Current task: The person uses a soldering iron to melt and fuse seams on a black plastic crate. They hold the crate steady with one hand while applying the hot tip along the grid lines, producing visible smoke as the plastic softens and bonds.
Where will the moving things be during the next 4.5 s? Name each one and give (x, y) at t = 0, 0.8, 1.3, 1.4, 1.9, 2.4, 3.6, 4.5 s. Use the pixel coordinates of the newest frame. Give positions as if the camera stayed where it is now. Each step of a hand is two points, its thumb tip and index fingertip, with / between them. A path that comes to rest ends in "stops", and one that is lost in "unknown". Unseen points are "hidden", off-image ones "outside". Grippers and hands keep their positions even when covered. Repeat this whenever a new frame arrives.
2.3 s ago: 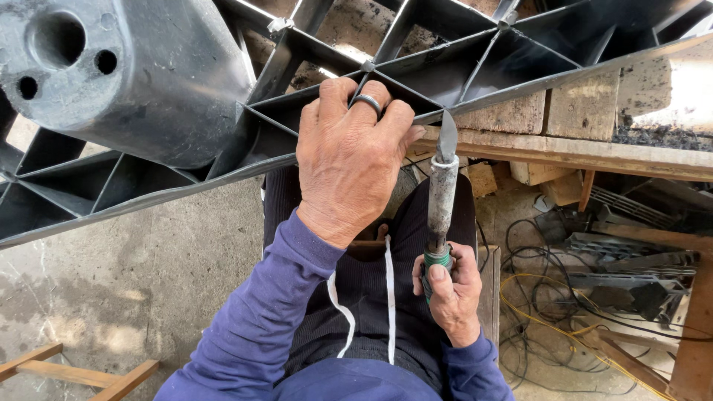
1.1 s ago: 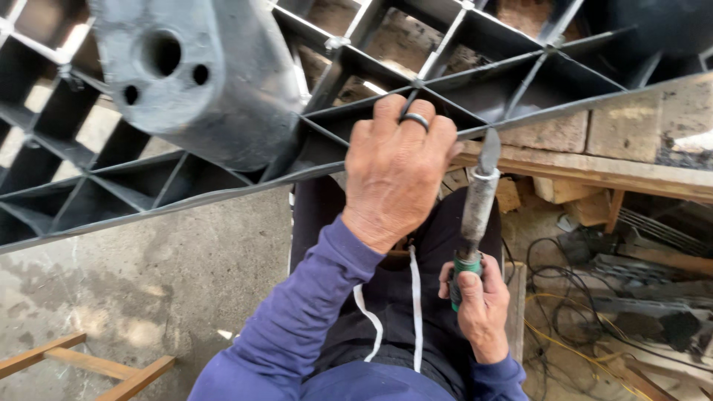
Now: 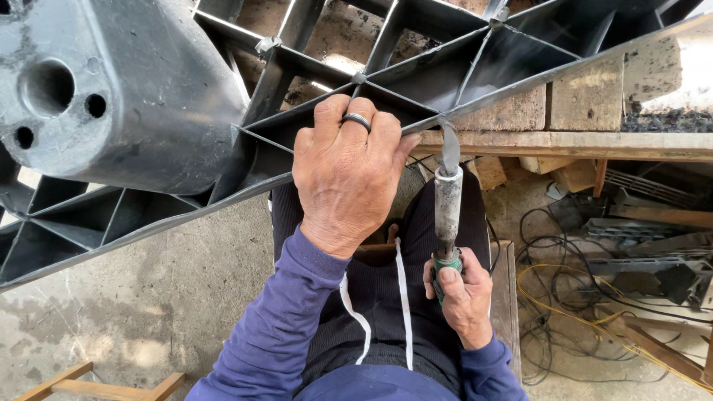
soldering iron with green handle: (447, 214) (425, 212) (409, 219) (409, 220) (408, 220) (430, 232) (413, 224) (413, 221)
black plastic grid crate: (317, 72) (316, 66) (283, 102) stops
left hand: (410, 139)/(386, 122) (403, 145)/(377, 144) (367, 177)/(348, 162) (363, 174)/(345, 160) (350, 174)/(331, 136) (377, 143)/(356, 82) (382, 140)/(354, 85) (380, 139)/(351, 92)
right hand: (445, 269)/(437, 260) (431, 266)/(424, 252) (407, 269)/(398, 251) (407, 271)/(398, 254) (408, 273)/(396, 261) (423, 282)/(410, 276) (415, 274)/(404, 274) (408, 272)/(404, 265)

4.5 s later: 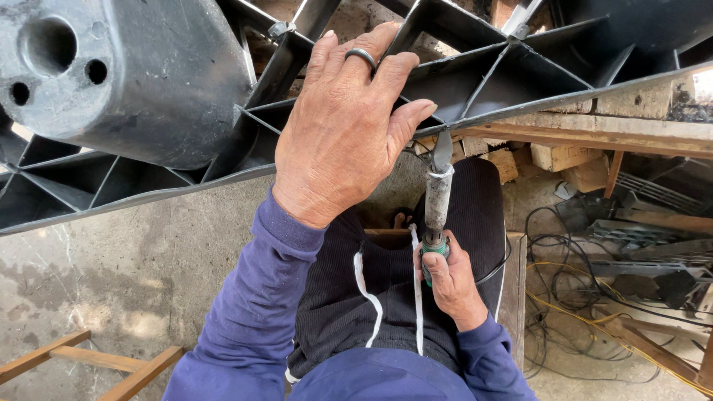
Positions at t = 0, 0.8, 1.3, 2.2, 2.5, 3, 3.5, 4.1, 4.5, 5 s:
soldering iron with green handle: (437, 205) (435, 209) (433, 208) (430, 208) (448, 223) (434, 212) (430, 208) (478, 240) (483, 235) (523, 217)
left hand: (430, 109)/(405, 58) (429, 108)/(402, 54) (429, 106)/(402, 52) (428, 107)/(402, 54) (427, 106)/(401, 52) (428, 108)/(402, 55) (427, 106)/(403, 51) (374, 172)/(411, 161) (353, 151)/(441, 137) (418, 194)/(402, 175)
right hand: (430, 255)/(422, 249) (435, 260)/(420, 259) (430, 261)/(417, 253) (429, 257)/(418, 254) (440, 268)/(423, 266) (433, 261)/(419, 261) (430, 259)/(418, 254) (466, 289)/(438, 277) (469, 286)/(443, 274) (473, 255)/(500, 234)

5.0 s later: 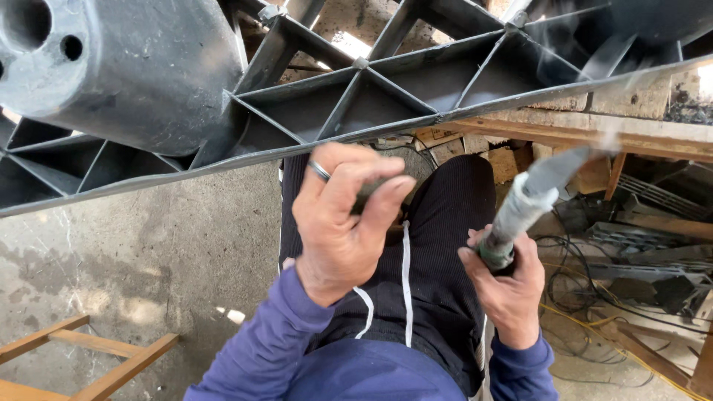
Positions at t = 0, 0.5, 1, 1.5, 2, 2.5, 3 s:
soldering iron with green handle: (516, 215) (474, 205) (462, 194) (457, 186) (454, 187) (450, 188) (443, 189)
left hand: (404, 187)/(389, 168) (419, 121)/(404, 73) (413, 122)/(404, 74) (413, 121)/(404, 75) (412, 122)/(401, 76) (414, 119)/(403, 75) (404, 111)/(404, 66)
right hand: (464, 252)/(492, 232) (453, 258)/(457, 230) (434, 254)/(469, 231) (442, 238)/(464, 214) (443, 235)/(463, 211) (440, 237)/(461, 213) (442, 237)/(458, 215)

